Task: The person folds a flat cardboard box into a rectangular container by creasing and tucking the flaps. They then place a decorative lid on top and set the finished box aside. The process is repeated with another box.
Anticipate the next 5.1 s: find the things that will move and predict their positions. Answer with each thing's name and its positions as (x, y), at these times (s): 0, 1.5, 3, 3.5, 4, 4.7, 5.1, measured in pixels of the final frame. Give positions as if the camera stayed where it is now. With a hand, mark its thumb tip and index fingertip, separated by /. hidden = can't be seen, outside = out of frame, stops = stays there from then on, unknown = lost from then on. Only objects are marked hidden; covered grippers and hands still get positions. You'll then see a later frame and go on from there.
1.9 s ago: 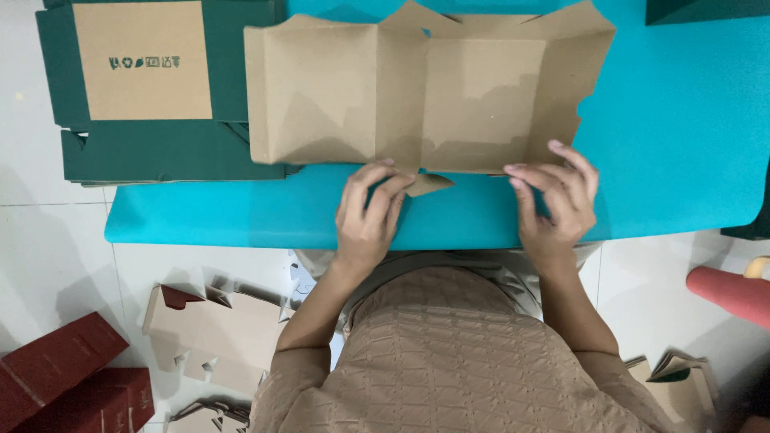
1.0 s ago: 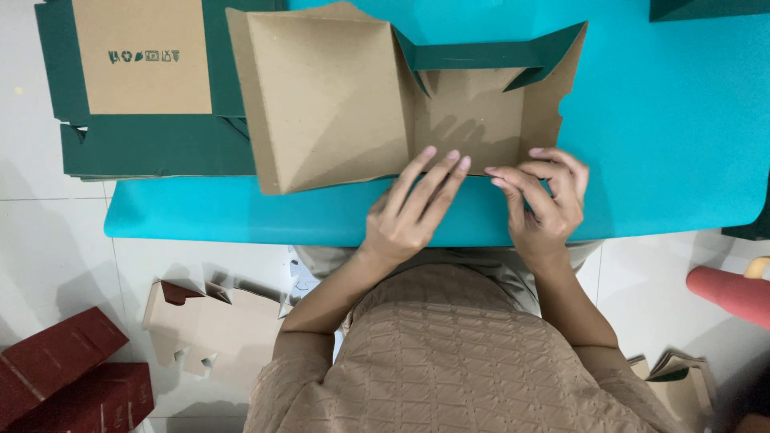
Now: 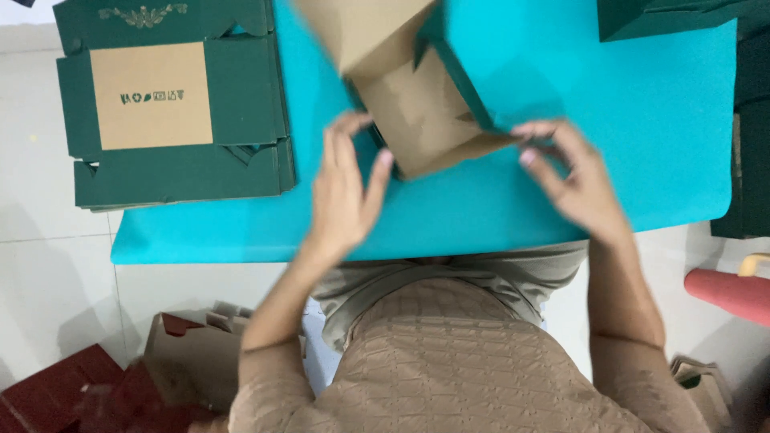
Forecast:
green and kraft cardboard box with leaf pattern: (397, 78) (486, 87) (493, 94) stops
left hand: (385, 153)/(369, 119) (430, 157)/(408, 142) (446, 171)/(436, 170) (425, 176)/(409, 135) (356, 195)/(365, 188) (409, 187)/(407, 179) (414, 188)/(410, 185)
right hand: (525, 154)/(516, 132) (510, 151)/(526, 156) (490, 164)/(466, 165) (475, 171)/(464, 170) (477, 164)/(472, 170) (463, 169)/(477, 181) (466, 171)/(474, 182)

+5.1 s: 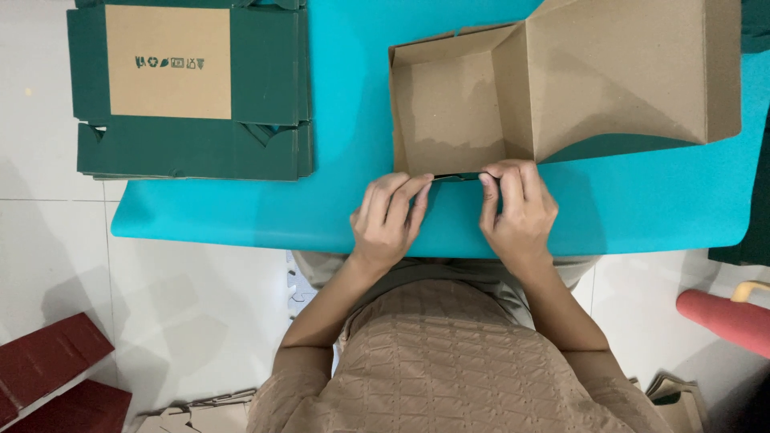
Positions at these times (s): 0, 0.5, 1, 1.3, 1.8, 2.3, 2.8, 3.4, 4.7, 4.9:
green and kraft cardboard box with leaf pattern: (520, 94) (519, 94) (520, 94) (500, 89) (481, 75) (474, 61) (490, 68) (492, 99) (490, 127) (488, 129)
left hand: (428, 183)/(424, 179) (434, 184)/(446, 180) (447, 182)/(462, 176) (440, 192)/(440, 171) (420, 153)/(410, 102) outside outside (389, 54)/(412, 33) (398, 159)/(404, 101) (401, 163)/(406, 107)
right hand: (482, 169)/(488, 181) (478, 169)/(488, 181) (477, 176)/(479, 175) (486, 175)/(495, 171) (546, 117)/(530, 101) outside (595, 9)/outside (515, 58)/(633, 31) (552, 168)/(556, 128) (546, 179)/(551, 136)

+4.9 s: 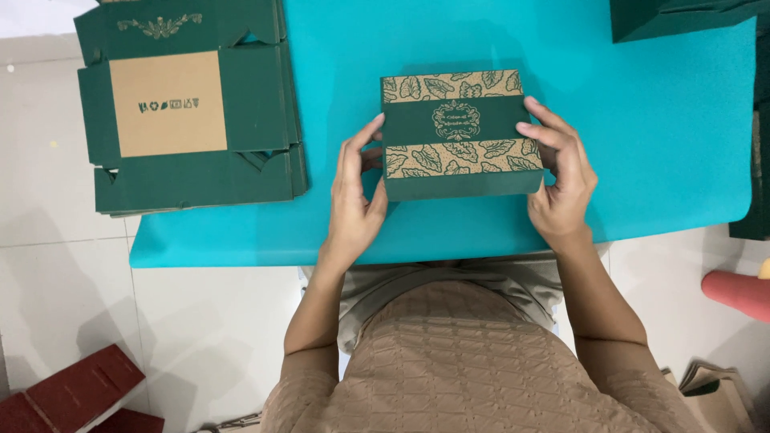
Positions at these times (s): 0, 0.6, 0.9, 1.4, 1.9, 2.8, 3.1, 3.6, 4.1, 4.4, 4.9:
left hand: (383, 171)/(378, 118) (412, 196)/(381, 124) (412, 192)/(382, 124) (409, 190)/(382, 123) (404, 188)/(381, 123) (407, 192)/(407, 145) (409, 193)/(409, 156) (412, 195)/(403, 148) (406, 187)/(388, 140) (418, 192)/(368, 133) (420, 194)/(374, 142)
right hand: (517, 171)/(520, 129) (534, 214)/(519, 125) (536, 179)/(530, 117) (533, 183)/(528, 125) (517, 187)/(503, 145) (512, 190)/(497, 156) (514, 189)/(494, 158) (512, 187)/(493, 160) (517, 186)/(498, 154) (543, 180)/(524, 139) (545, 177)/(531, 138)

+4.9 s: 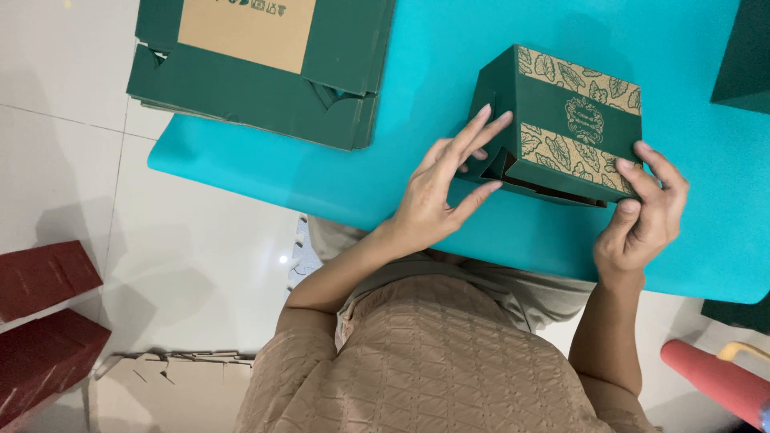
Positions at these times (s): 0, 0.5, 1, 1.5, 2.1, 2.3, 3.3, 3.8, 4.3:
green and kraft cardboard box with leaf pattern: (563, 124) (556, 122) (553, 132) (550, 127) (564, 132) (576, 128) outside outside outside
left hand: (500, 184)/(482, 117) (482, 186)/(492, 137) (483, 185)/(496, 163) (538, 120)/(547, 56) (551, 142)/(557, 68) (485, 172)/(459, 96) outside outside outside
right hand: (635, 206)/(623, 164) (606, 202)/(595, 164) (569, 210)/(581, 176) (561, 141)/(603, 82) (563, 153)/(610, 87) (588, 200)/(647, 148) (605, 171)/(631, 143) (602, 167)/(618, 143) (593, 166)/(604, 142)

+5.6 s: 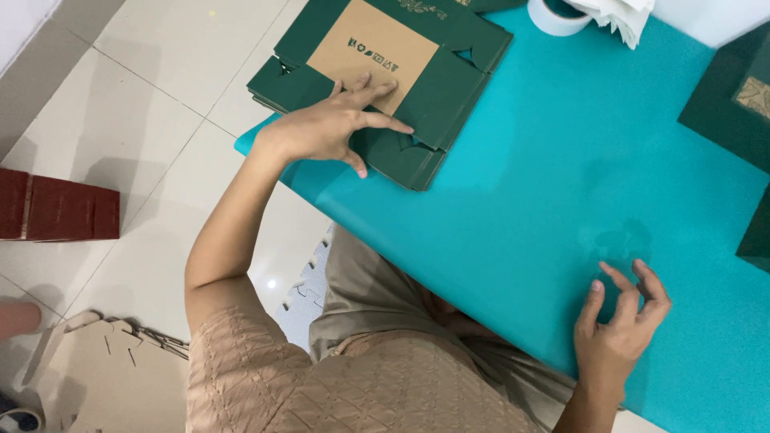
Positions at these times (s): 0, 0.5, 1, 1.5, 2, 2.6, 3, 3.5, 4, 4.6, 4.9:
green and kraft die-cut cardboard box blank: (373, 57) (373, 57) (363, 57) (349, 21) outside (543, 210) (551, 215) (553, 218) (549, 224) (544, 217) (549, 223)
left hand: (365, 176)/(411, 129) (358, 173)/(394, 140) (346, 150)/(375, 101) (290, 75)/(347, 45) (233, 53)/(203, 19) (490, 295)/(491, 276) (456, 373)/(460, 375) (487, 316)/(522, 257) (467, 283)/(502, 282) (494, 251)/(485, 225) (497, 251)/(512, 227)
right hand: (602, 282)/(605, 274) (601, 280)/(605, 274) (605, 281)/(608, 271) (604, 284)/(605, 273) (612, 285)/(616, 271) (624, 327)/(652, 284) (638, 305)/(659, 273) (512, 336)/(540, 278) (569, 354)/(552, 310) (573, 297)/(597, 299) (577, 301)/(610, 267)

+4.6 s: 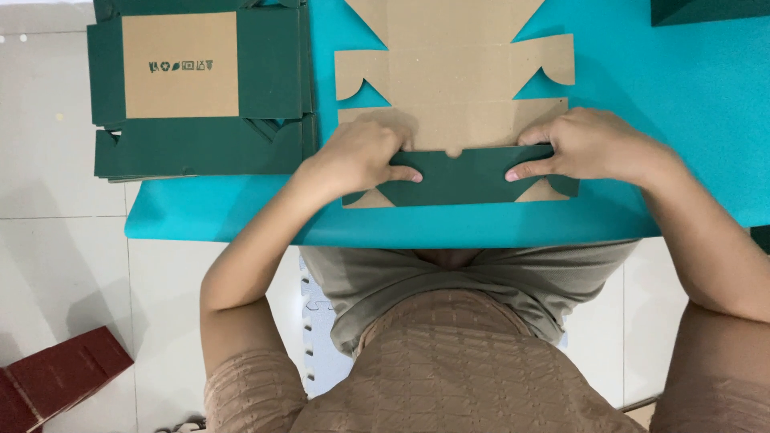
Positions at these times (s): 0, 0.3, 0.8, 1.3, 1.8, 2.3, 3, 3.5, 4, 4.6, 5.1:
green and kraft die-cut cardboard box blank: (454, 118) (455, 121) (456, 124) (455, 127) (458, 126) (452, 127) (461, 152) (471, 95) (468, 88) stops
left hand: (419, 181)/(399, 160) (416, 180)/(412, 151) (452, 255)/(436, 187) (443, 247)/(439, 181) (424, 249)/(414, 193) (438, 220)/(435, 166) (418, 253)/(437, 218) (429, 88)/(419, 84) (426, 79)/(421, 55) (444, 137)/(435, 73) (452, 170)/(427, 75)
right hand: (511, 180)/(536, 169) (512, 184)/(525, 134) (473, 252)/(478, 191) (452, 250)/(455, 188) (447, 259)/(443, 200) (457, 222)/(453, 166) (498, 261)/(487, 220) (556, 103)/(569, 93) (524, 85)/(503, 54) (484, 116)/(488, 50) (456, 125)/(444, 72)

